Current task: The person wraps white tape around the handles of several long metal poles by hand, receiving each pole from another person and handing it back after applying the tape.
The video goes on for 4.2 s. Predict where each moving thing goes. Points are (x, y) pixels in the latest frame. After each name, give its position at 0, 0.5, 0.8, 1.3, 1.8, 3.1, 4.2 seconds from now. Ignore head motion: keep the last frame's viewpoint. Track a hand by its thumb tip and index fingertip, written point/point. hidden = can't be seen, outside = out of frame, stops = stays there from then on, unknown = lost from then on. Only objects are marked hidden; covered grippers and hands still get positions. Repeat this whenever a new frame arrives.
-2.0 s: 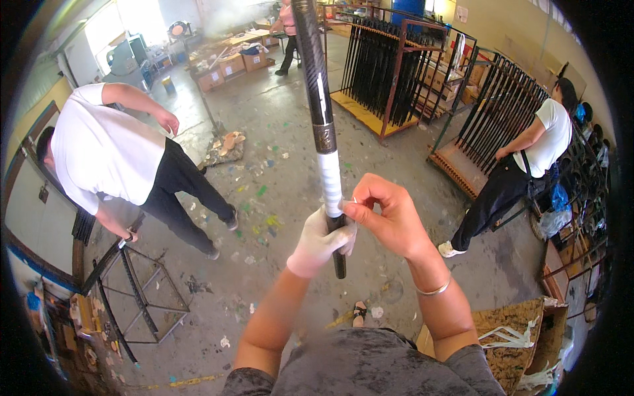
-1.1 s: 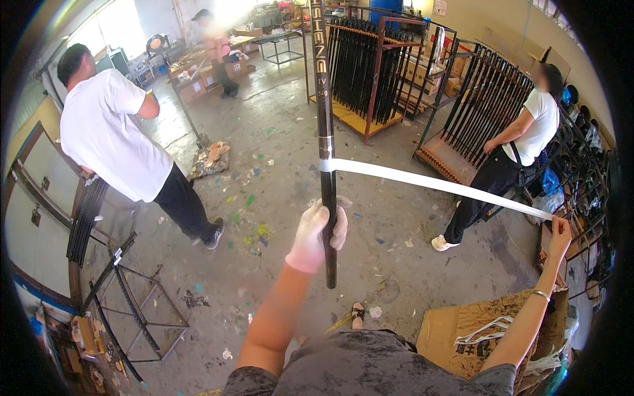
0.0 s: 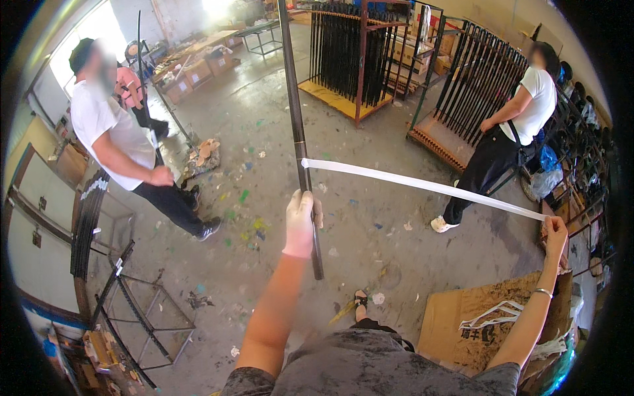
long black pole: (298, 129) (284, 203) (333, 221) (424, 214) (435, 196) (458, 165) hidden
white tape strip: (428, 185) (491, 260) (499, 299) (503, 302) (499, 298) (506, 301) (494, 297)
left hand: (309, 193)/(314, 197) (294, 224)/(296, 232) (335, 221)/(339, 230) (421, 193)/(424, 201) (430, 182)/(434, 186) (449, 167)/(453, 166) (350, 289)/(351, 287)
right hand: (549, 216)/(549, 223) (530, 271)/(534, 276) (524, 306)/(527, 309) (534, 316)/(548, 312) (538, 313)/(547, 311) (533, 319)/(542, 321) (536, 318)/(543, 317)

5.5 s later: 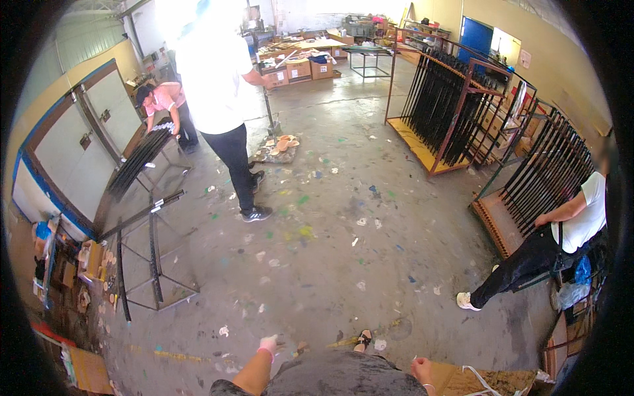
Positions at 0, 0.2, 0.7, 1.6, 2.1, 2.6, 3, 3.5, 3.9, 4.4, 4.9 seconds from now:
long black pole: hidden hidden hidden (247, 88) (247, 88) (336, 145) (380, 134) (400, 138) (415, 152) (433, 168) (391, 186)
white tape strip: hidden hidden hidden hidden (222, 107) (286, 155) (337, 152) (376, 174) (380, 187) (391, 204) (450, 229)
left hand: (276, 335)/(279, 338) (279, 334)/(282, 337) (279, 340)/(279, 343) (282, 333)/(284, 335) (288, 331)/(290, 333) (261, 201)/(233, 173) (308, 176)/(299, 163) (381, 231)/(385, 226) (389, 239)/(391, 229) (408, 265)/(409, 252) (364, 291)/(369, 280)
right hand: (413, 361)/(413, 362) (411, 358)/(412, 359) (409, 372)/(409, 372) (405, 371)/(405, 372) (406, 366)/(406, 367) (410, 370)/(411, 371) (420, 363)/(423, 362) (409, 239)/(413, 227) (403, 234)/(406, 232) (424, 272)/(431, 235) (538, 236)/(538, 240)

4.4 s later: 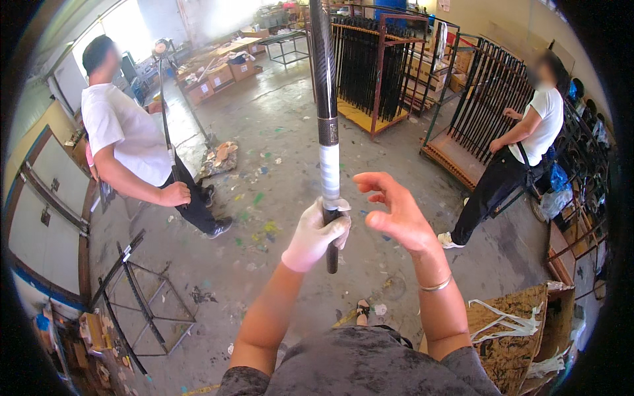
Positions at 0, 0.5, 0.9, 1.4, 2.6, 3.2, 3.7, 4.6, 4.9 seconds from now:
long black pole: (327, 119) (271, 148) (346, 135) (344, 134) (399, 211) (458, 181) (477, 118) hidden hidden
white tape strip: (329, 172) (393, 177) (447, 194) (458, 202) (508, 312) (505, 315) (501, 317) stops
left hand: (348, 221)/(346, 209) (308, 259)/(311, 247) (340, 208)/(349, 209) (361, 204)/(360, 202) (396, 206)/(399, 211) (470, 173)/(475, 178) (422, 178)/(428, 184) (324, 257)/(330, 261) (306, 273)/(310, 275)
right hand: (359, 222)/(360, 185) (487, 153)/(488, 158) (556, 231)/(556, 235) (568, 243)/(568, 246) (529, 337)/(533, 336) (536, 335)/(539, 336) (538, 336)/(547, 330) (452, 333)/(463, 323) (434, 343)/(437, 344)

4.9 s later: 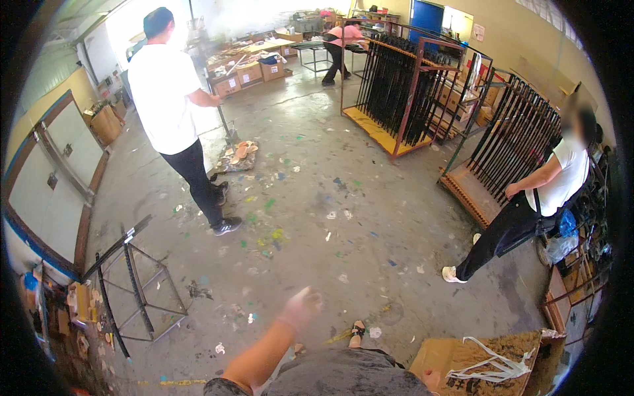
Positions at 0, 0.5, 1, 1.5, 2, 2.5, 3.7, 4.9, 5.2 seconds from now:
long black pole: hidden (189, 109) (189, 109) (189, 109) (189, 109) (271, 133) (322, 181) (336, 165) (337, 164)
white tape strip: hidden hidden hidden hidden (167, 120) (254, 157) (321, 210) (339, 210) (341, 212)
left hand: (313, 292)/(316, 293) (314, 290)/(324, 294) (314, 294)/(324, 296) (309, 291)/(317, 289) (299, 266)/(282, 241) (240, 182)/(221, 163) (318, 237)/(339, 250) (349, 247)/(348, 245) (354, 250)/(349, 241)
right hand: (423, 374)/(427, 375) (418, 355)/(421, 356) (413, 359)/(413, 360) (410, 354)/(412, 354) (413, 353)/(415, 352) (414, 353)/(416, 352) (340, 236)/(341, 231) (377, 256)/(383, 250) (348, 243)/(367, 234)

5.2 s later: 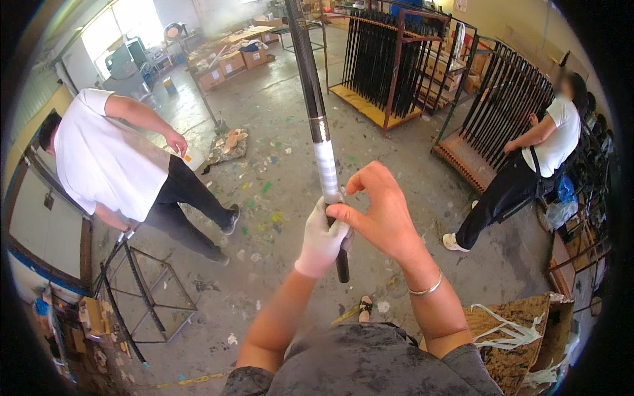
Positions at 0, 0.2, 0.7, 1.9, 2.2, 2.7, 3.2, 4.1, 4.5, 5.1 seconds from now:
long black pole: (318, 124) (286, 142) (338, 148) (325, 186) (357, 214) (463, 183) (486, 144) hidden hidden hidden
white tape strip: (327, 171) (303, 186) (452, 208) (450, 268) (472, 323) (510, 321) (511, 322) (502, 330) stops
left hand: (349, 216)/(343, 208) (338, 227)/(332, 216) (351, 231)/(350, 221) (331, 228)/(328, 232) (358, 216)/(359, 225) (458, 168)/(459, 172) (479, 146)/(486, 154) (294, 296)/(296, 293) (291, 301)/(293, 295) (299, 296)/(302, 291)
right hand: (341, 208)/(360, 197) (351, 212)/(360, 202) (562, 231)/(563, 238) (530, 297)/(535, 299) (533, 336)/(538, 337) (529, 349)/(534, 348) (529, 351)/(540, 346) (482, 316)/(485, 315) (416, 336)/(416, 339) (408, 322)/(410, 325)

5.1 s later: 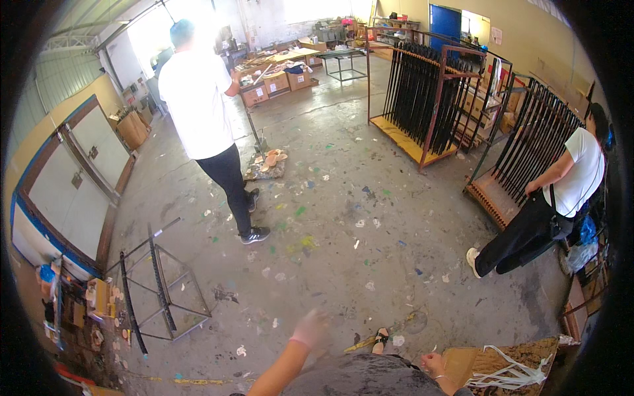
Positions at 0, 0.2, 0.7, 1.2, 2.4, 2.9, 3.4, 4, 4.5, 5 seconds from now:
long black pole with white tape: (243, 105) (243, 105) (243, 105) (243, 105) (243, 105) (243, 105) (243, 105) (243, 105) (291, 124) (328, 130)
left hand: (323, 320)/(325, 315) (320, 318)/(325, 316) (330, 319)/(335, 316) (333, 324)/(334, 321) (333, 324)/(336, 321) (336, 327)/(335, 323) (322, 294)/(322, 289) (311, 236)/(292, 212) (256, 173)/(242, 164) (324, 216)/(344, 225)
right hand: (422, 357)/(423, 360) (421, 367)/(422, 371) (421, 367)/(422, 368) (421, 366)/(421, 369) (422, 358)/(423, 359) (423, 359)/(423, 361) (423, 360)/(423, 361) (423, 357)/(424, 360) (429, 361)/(431, 362) (411, 269)/(412, 258)

